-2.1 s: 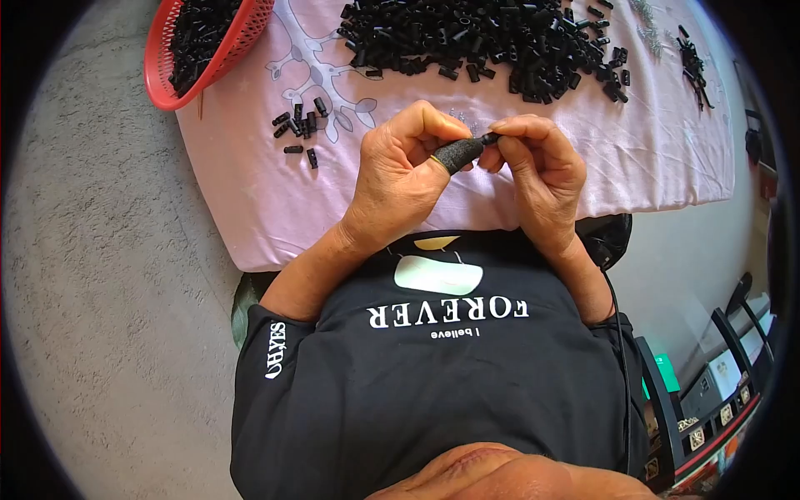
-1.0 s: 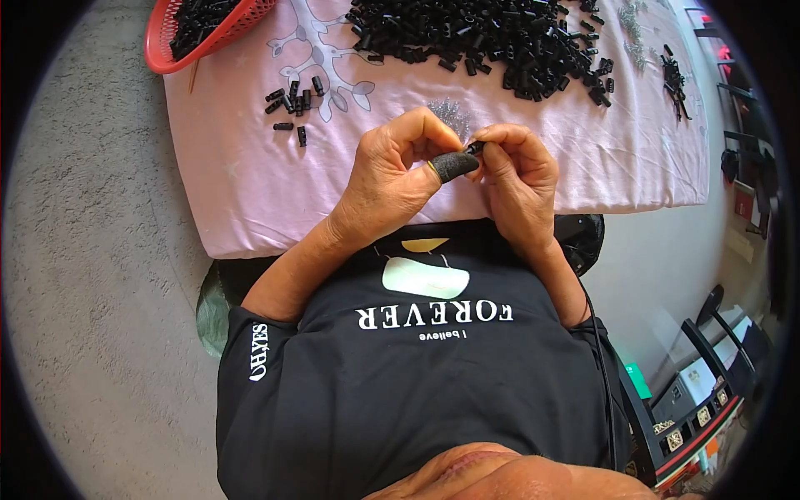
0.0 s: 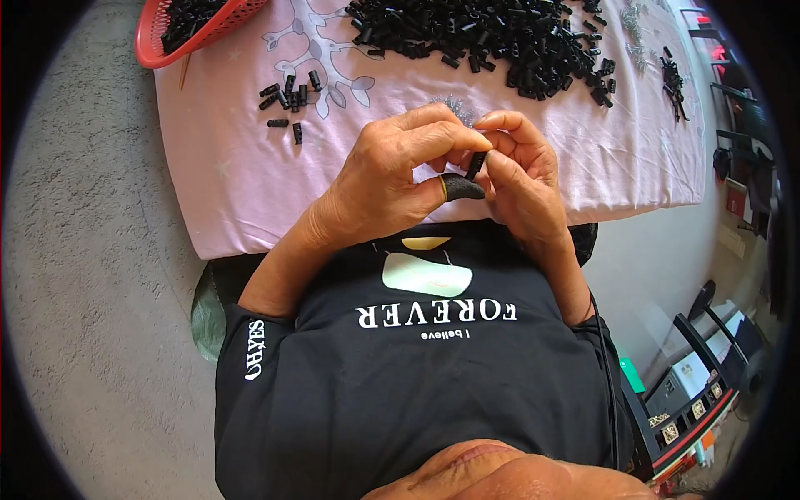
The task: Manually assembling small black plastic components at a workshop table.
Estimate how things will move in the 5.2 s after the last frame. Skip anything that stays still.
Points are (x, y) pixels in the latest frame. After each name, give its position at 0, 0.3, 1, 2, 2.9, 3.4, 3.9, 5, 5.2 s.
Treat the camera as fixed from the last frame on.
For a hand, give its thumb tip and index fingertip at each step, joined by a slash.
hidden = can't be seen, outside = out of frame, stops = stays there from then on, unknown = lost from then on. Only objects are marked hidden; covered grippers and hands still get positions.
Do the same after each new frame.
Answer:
small black plastic housing: (475, 165) (477, 169) (475, 174) (296, 95) hidden hidden hidden hidden hidden
left hand: (458, 178)/(487, 148) (461, 176)/(486, 148) (457, 179)/(480, 156) (302, 98)/(310, 71) (388, 73)/(410, 58) (366, 96)/(384, 80) (419, 74)/(450, 55) (383, 101)/(411, 84) (380, 121)/(403, 107)
right hand: (480, 157)/(478, 121) (486, 158)/(484, 133) (480, 164)/(480, 150) (505, 119)/(495, 100) (485, 125)/(479, 105) (485, 127)/(479, 106) (487, 125)/(481, 104) (500, 121)/(492, 112) (503, 118)/(498, 106)

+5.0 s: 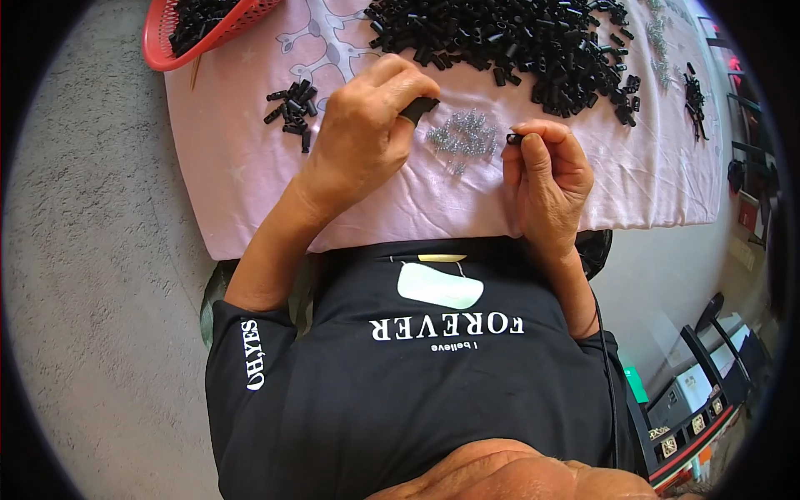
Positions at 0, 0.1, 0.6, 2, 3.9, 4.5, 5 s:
small black plastic housing: (514, 139) (518, 132) (515, 131) hidden (497, 148) (524, 141) (509, 144)
small black plastic insert: hidden (375, 83) (375, 83) (375, 83) (375, 83) (375, 82) (430, 109)
left hand: (403, 111)/(433, 95) (399, 131)/(424, 119) (399, 136)/(421, 123) (446, 151)/(480, 124) (459, 152)/(484, 135) (358, 99)/(365, 81) (435, 134)/(443, 115)
right hand: (524, 138)/(516, 128) (527, 136)/(522, 122) (520, 141)/(519, 120) (479, 152)/(482, 146) (506, 146)/(498, 134) (539, 147)/(532, 130) (523, 145)/(513, 131)

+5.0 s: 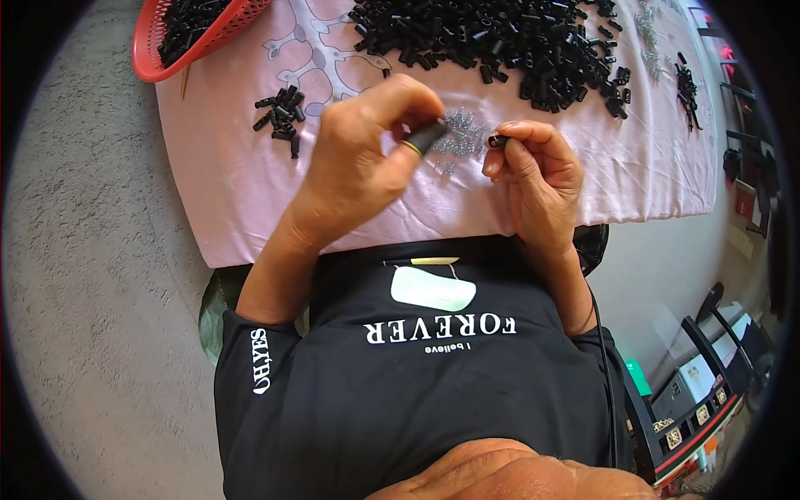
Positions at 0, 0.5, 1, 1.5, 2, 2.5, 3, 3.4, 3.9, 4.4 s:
small black plastic housing: (498, 141) (495, 146) (496, 153) (499, 159) (504, 170) (511, 167) (429, 126) (314, 100) stops
small black plastic insert: (415, 109) (486, 149) hidden hidden hidden hidden hidden hidden hidden hidden
left hand: (422, 134)/(429, 115) (456, 160)/(472, 148) (466, 171)/(474, 158) (476, 174)/(485, 154) (492, 180)/(514, 146) (496, 167)/(524, 146) (408, 139)/(426, 106) (313, 109)/(323, 79) (373, 78)/(390, 60) (454, 78)/(489, 62)
right hand: (512, 142)/(501, 128) (506, 146)/(495, 132) (507, 151)/(500, 137) (508, 152)/(503, 129) (510, 158)/(512, 138) (523, 164)/(527, 146) (512, 152)/(504, 105) (515, 148)/(504, 112) (514, 147)/(501, 118) (517, 142)/(508, 115)

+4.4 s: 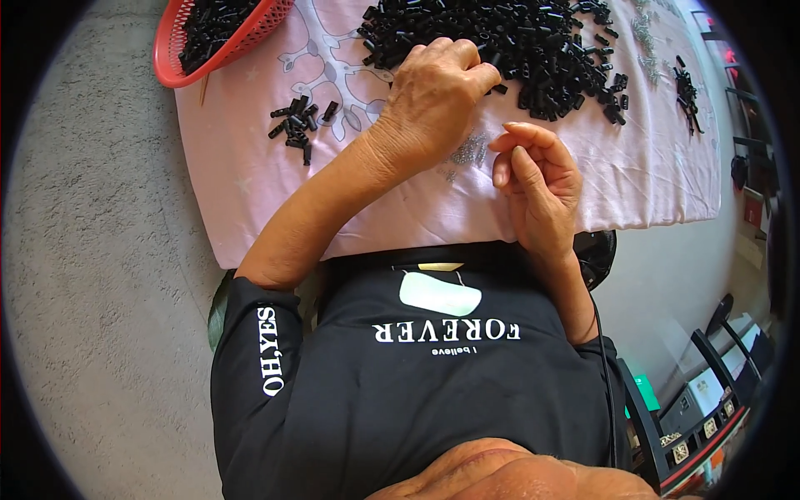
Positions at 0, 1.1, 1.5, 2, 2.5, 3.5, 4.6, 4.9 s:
left hand: (459, 90)/(491, 74) (471, 152)/(495, 139) (474, 151)/(494, 134) (392, 145)/(416, 131) (399, 149)/(423, 137) (435, 147)/(462, 125) (437, 146)/(453, 126) (445, 156)/(472, 140)
right hand: (518, 151)/(508, 124) (513, 149)/(505, 128) (510, 150)/(497, 126) (528, 149)/(516, 127) (520, 153)/(509, 123) (500, 156)/(495, 135) (490, 171)/(494, 148) (507, 160)/(496, 145)

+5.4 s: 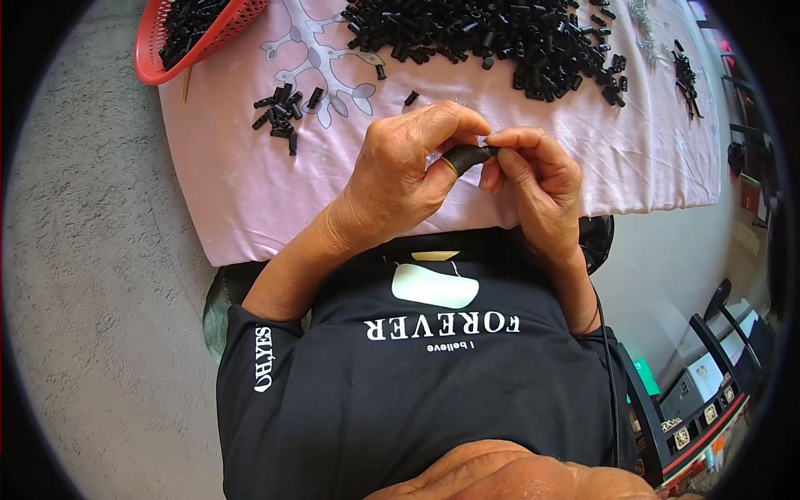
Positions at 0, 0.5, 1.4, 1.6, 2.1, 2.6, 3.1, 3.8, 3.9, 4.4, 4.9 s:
small black plastic housing: (491, 151) (501, 131) (499, 132) (498, 134) (494, 141) (494, 146) (502, 151) (507, 163) (508, 160) (510, 166) (504, 164)
left hand: (466, 151)/(482, 127) (350, 84)/(365, 64) (456, 141)/(470, 125) (453, 144)/(466, 132) (461, 152)/(475, 145) (475, 157)/(477, 149) (488, 170)/(494, 133) (497, 181)/(512, 139) (500, 180)/(511, 137) (509, 184)/(515, 146) (500, 183)/(506, 145)
right hand: (504, 153)/(487, 139) (514, 137)/(505, 121) (505, 139)/(500, 122) (503, 140)/(499, 125) (501, 147)/(496, 130) (501, 150)/(496, 135) (509, 149)/(505, 131) (510, 154)/(506, 126) (511, 154)/(506, 128) stops

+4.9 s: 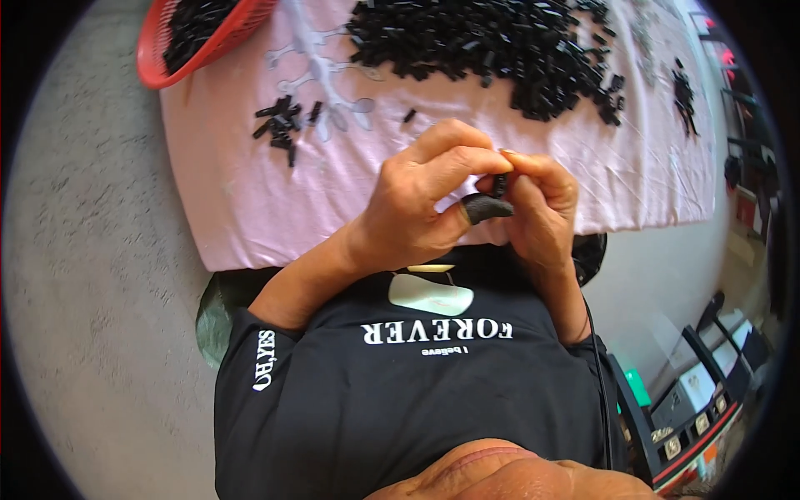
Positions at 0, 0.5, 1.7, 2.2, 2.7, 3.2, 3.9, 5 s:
small black plastic housing: (500, 185) (325, 110) (315, 109) stops
small black plastic housing: hidden hidden hidden hidden (504, 135) (529, 155) (518, 152) (495, 170)
left hand: (495, 202)/(503, 166) (322, 126)/(325, 96) (409, 106)/(441, 87) (461, 90)/(483, 78) (470, 134)/(490, 117) (453, 147)/(472, 136) (397, 183)/(429, 169) (442, 155)/(454, 137)
right hand: (511, 177)/(501, 152) (537, 161)/(524, 135) (533, 159)/(534, 130) (526, 156)/(530, 124) (508, 157)/(515, 123) (538, 158)/(531, 142) (521, 164)/(519, 137) (502, 176)/(503, 154)

